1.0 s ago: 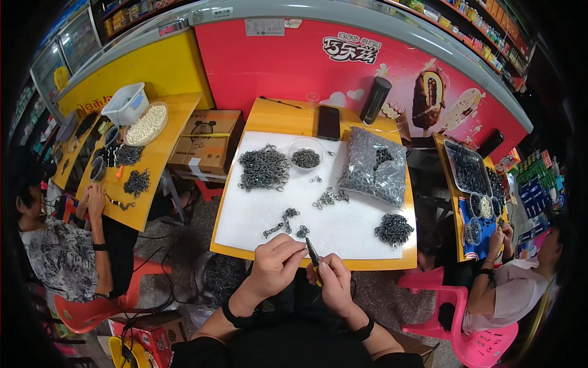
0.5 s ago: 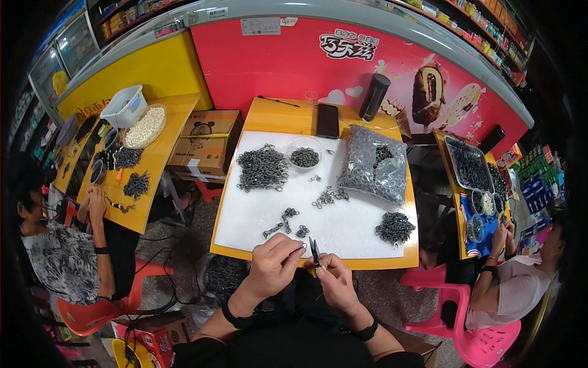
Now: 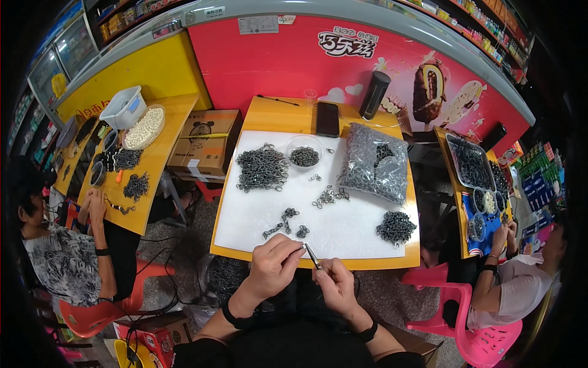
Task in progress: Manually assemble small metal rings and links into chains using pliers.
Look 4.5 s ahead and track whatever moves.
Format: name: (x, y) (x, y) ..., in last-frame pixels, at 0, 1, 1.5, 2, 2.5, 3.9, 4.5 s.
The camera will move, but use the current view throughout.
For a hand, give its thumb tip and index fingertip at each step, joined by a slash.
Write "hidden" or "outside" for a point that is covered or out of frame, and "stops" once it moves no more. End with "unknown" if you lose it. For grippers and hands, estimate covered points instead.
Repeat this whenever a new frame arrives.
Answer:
yellow-handled needle-nose pliers: (315, 260) (345, 227) (349, 224) (349, 225) (349, 222) (298, 241) (323, 223)
short dark metal chain with clasps: (303, 246) (286, 231) (265, 200) (270, 177) hidden hidden hidden
small metal ring: hidden hidden hidden hidden hidden (285, 220) (304, 211)
left hand: (300, 249)/(299, 244) (284, 233)/(289, 226) (252, 189)/(251, 185) (268, 177)/(267, 171) (286, 212)/(286, 206) (283, 202)/(285, 196) (251, 209)/(253, 204)
right hand: (315, 270)/(320, 273) (341, 236)/(348, 239) (344, 230)/(353, 232) (343, 231)/(352, 232) (343, 229)/(351, 230) (295, 246)/(303, 251) (328, 233)/(334, 237)

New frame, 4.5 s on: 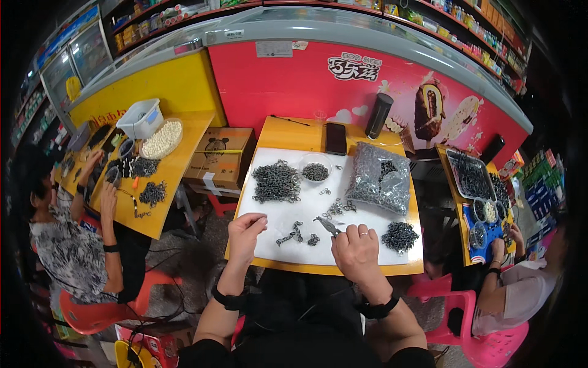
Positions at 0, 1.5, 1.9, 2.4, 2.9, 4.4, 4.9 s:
yellow-handled needle-nose pliers: (333, 230) (332, 239) (342, 243) (343, 246) (342, 247) (333, 252) (332, 257)
small metal ring: (316, 219) (320, 223) (321, 229) (321, 233) (322, 236) stops
left hand: (266, 219)/(268, 214) (315, 223)/(320, 222) (317, 230)/(319, 231) (317, 235)/(317, 234) (313, 240)/(318, 235) stops
right hand: (338, 240)/(343, 243) (334, 245)/(336, 254) (337, 250)/(348, 248) (344, 254)/(355, 259) (353, 260)/(359, 260) (334, 262)/(340, 273) (329, 266)/(339, 276)

